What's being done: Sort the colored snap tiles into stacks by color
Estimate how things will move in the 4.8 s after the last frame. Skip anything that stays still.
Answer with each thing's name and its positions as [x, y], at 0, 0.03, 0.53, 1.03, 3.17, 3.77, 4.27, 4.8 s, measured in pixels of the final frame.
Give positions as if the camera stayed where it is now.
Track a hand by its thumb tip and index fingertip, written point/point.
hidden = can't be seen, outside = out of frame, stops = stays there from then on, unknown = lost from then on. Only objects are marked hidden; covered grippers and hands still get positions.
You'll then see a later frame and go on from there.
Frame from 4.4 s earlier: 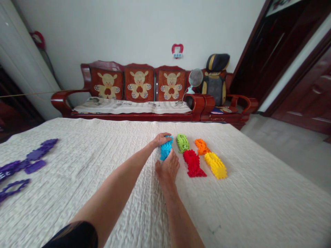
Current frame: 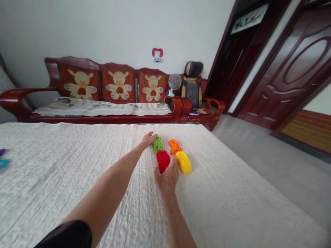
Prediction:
green and red snap tiles: [161, 154] [161, 154] [161, 154] [159, 154] outside outside stops
single red snap tile: hidden hidden hidden hidden [88, 182] [85, 182] [69, 192] [20, 188]
right hand: [160, 166]/[172, 155] [160, 166]/[172, 155] [159, 169]/[170, 156] [158, 167]/[168, 156] outside [84, 183]/[89, 176] [57, 198]/[68, 175] [52, 199]/[58, 179]

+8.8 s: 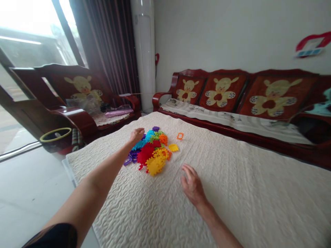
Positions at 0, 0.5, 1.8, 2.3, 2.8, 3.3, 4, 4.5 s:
blue snap tiles: [143, 141] [142, 142] [167, 167] [193, 190] [228, 225] [226, 240] stops
green and red snap tiles: [148, 149] [148, 149] [178, 164] [210, 186] [246, 225] [249, 227] stops
orange and yellow snap tiles: [158, 160] [158, 160] [177, 180] [219, 206] [194, 218] outside stops
purple snap tiles: [132, 157] [132, 157] [132, 157] [132, 157] [132, 157] [142, 167] [181, 175] [201, 174]
left hand: [145, 131]/[145, 130] [145, 133]/[142, 133] [174, 148]/[174, 146] [198, 158]/[198, 158] [232, 171]/[231, 171] [139, 147]/[140, 146] [174, 158]/[176, 161] [194, 147]/[194, 153]
right hand: [184, 175]/[179, 167] [195, 178]/[191, 172] [259, 219]/[256, 211] [261, 221]/[257, 212] [261, 221]/[258, 212] [260, 221]/[257, 213] [260, 221]/[257, 213] [262, 224]/[257, 213]

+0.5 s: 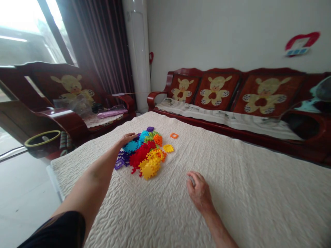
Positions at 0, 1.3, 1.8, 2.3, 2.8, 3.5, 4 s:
blue snap tiles: [134, 144] [160, 170] [188, 194] [224, 231] outside stops
green and red snap tiles: [144, 150] [172, 166] [205, 189] [244, 232] [247, 240] stops
orange and yellow snap tiles: [153, 162] [171, 183] [215, 211] [187, 230] outside stops
purple snap tiles: [123, 160] [123, 160] [123, 160] [123, 160] [134, 169] [176, 177] [196, 175]
left hand: [138, 134]/[136, 134] [169, 149]/[169, 146] [193, 159]/[193, 158] [228, 171]/[227, 171] [132, 149]/[133, 148] [168, 160]/[171, 162] [189, 148]/[190, 154]
right hand: [190, 179]/[187, 174] [255, 220]/[252, 211] [257, 222]/[253, 213] [257, 223]/[254, 213] [256, 222]/[253, 213] [257, 222]/[253, 213] [258, 225]/[253, 214]

